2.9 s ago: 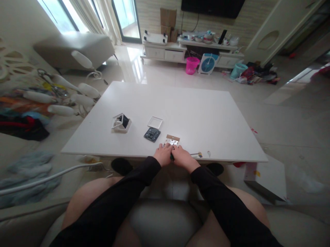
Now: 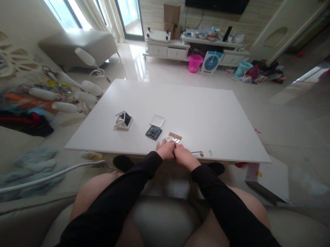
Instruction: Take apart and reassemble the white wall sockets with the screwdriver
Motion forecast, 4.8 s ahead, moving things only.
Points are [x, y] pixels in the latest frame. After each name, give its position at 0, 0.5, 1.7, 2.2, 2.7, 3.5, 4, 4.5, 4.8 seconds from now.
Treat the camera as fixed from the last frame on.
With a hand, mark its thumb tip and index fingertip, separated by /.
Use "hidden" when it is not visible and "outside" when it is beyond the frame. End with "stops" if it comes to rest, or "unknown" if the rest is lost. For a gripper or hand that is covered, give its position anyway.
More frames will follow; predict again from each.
left hand: [174, 158]/[177, 146] [174, 157]/[177, 148] [164, 145]/[167, 139] [168, 144]/[170, 145] [169, 147]/[170, 148] [168, 150]/[168, 146] [164, 142]/[166, 144] [161, 140]/[164, 141] [162, 139]/[164, 140]
right hand: [175, 155]/[170, 147] [175, 155]/[172, 150] [179, 156]/[177, 154] stops

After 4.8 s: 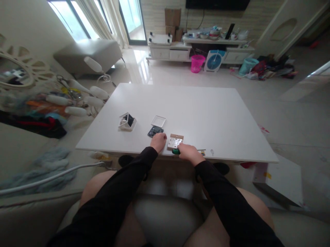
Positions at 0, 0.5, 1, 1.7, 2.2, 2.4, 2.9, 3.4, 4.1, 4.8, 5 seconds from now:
left hand: [164, 139]/[166, 139] [166, 149]/[169, 145] [165, 150]/[168, 141] [166, 150]/[167, 141] [166, 150]/[164, 135] [165, 149]/[163, 135] [166, 149]/[167, 138] [169, 146]/[167, 140] [172, 155]/[175, 149] [172, 158]/[177, 147] [173, 158]/[178, 147]

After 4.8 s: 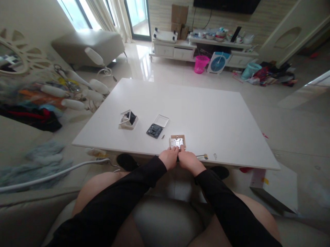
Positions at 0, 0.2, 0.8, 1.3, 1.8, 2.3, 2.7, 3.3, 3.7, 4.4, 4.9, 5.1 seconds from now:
green-handled screwdriver: [178, 158] [178, 159] [178, 160] [177, 159] [183, 150] [192, 143] [191, 143] [191, 143] [191, 143] [191, 141] [194, 131] [194, 131]
dark socket module with white face: [155, 130] [155, 130] [155, 130] [155, 130] [155, 130] [155, 130] [155, 130] [155, 130] [151, 134] [159, 142] [172, 130] [175, 130]
left hand: [174, 160]/[179, 149] [175, 160]/[180, 149] [172, 160]/[178, 150] [172, 158]/[176, 152] [170, 155]/[177, 148] [175, 157]/[177, 147] [172, 148]/[174, 141] [161, 139]/[160, 132] [153, 139]/[153, 132] [157, 141]/[159, 139] [166, 119]/[174, 123] [170, 118]/[175, 123]
right hand: [180, 159]/[177, 149] [180, 160]/[177, 150] [182, 160]/[178, 151] [181, 160]/[177, 152] [187, 153]/[181, 150] [195, 148]/[191, 147] [195, 148]/[191, 146] [196, 148]/[191, 146] [195, 148]/[191, 146] [194, 146]/[190, 145] [183, 129]/[184, 129] [183, 128]/[185, 128]

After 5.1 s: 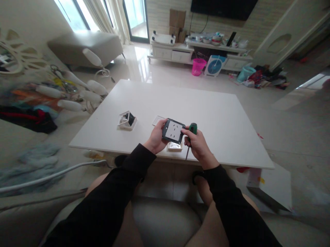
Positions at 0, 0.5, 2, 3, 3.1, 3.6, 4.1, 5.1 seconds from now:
green-handled screwdriver: [192, 131] [198, 125] [201, 127] [202, 128] [201, 128] [201, 128] [201, 128] [195, 129]
dark socket module with white face: [174, 131] [179, 123] [182, 119] [184, 120] [184, 120] [183, 120] [183, 121] [177, 126]
left hand: [169, 119]/[174, 124] [173, 118]/[176, 120] [181, 122]/[176, 115] [181, 120]/[178, 117] [180, 120]/[179, 117] [181, 119]/[178, 117] [182, 119]/[175, 118] [177, 125]/[171, 121]
right hand: [182, 129]/[184, 129] [187, 121]/[190, 121] [191, 125]/[195, 124] [192, 124]/[195, 124] [191, 124]/[195, 125] [191, 124]/[194, 125] [191, 124]/[194, 125] [185, 128]/[186, 124]

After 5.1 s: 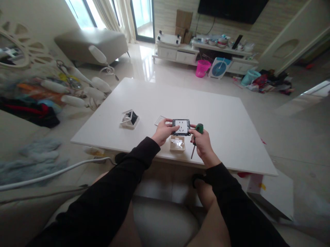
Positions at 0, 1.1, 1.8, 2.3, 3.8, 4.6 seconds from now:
green-handled screwdriver: [199, 131] [189, 140] [187, 142] [191, 139] [186, 143] [189, 143]
dark socket module with white face: [181, 127] [179, 139] [178, 141] [179, 144] [178, 146] [177, 145]
left hand: [180, 127]/[174, 122] [177, 141]/[175, 141] [177, 148]/[174, 143] [176, 154]/[178, 136] [176, 155]/[177, 142] [174, 145]/[175, 132]
right hand: [189, 130]/[189, 126] [184, 144]/[185, 145] [183, 146]/[184, 146] [188, 143]/[188, 142] [185, 148]/[185, 147] [188, 148]/[187, 147]

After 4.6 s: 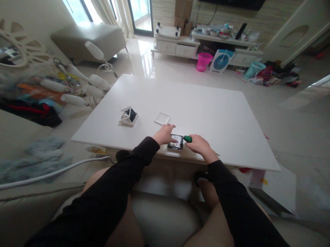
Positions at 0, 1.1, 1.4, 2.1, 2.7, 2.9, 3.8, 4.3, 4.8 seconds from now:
green-handled screwdriver: [189, 139] [188, 137] [188, 137] [189, 136] [188, 130] [190, 129] [195, 128] [212, 122] [212, 121]
small metal screw: hidden hidden hidden [160, 137] [178, 133] [180, 132] [186, 126] [183, 131] [183, 130]
left hand: [173, 142]/[174, 128] [159, 137]/[161, 139] [160, 137]/[161, 136] [158, 140]/[156, 138] [176, 136]/[176, 137] [178, 133]/[178, 134] [188, 126]/[184, 126] [183, 132]/[182, 130] [183, 132]/[182, 127]
right hand: [187, 144]/[187, 144] [187, 141]/[187, 141] [186, 141]/[186, 141] [187, 140]/[187, 140] [179, 132]/[181, 133] [180, 131]/[181, 131] [185, 125]/[189, 125] [212, 115]/[215, 119] [216, 111]/[217, 118]

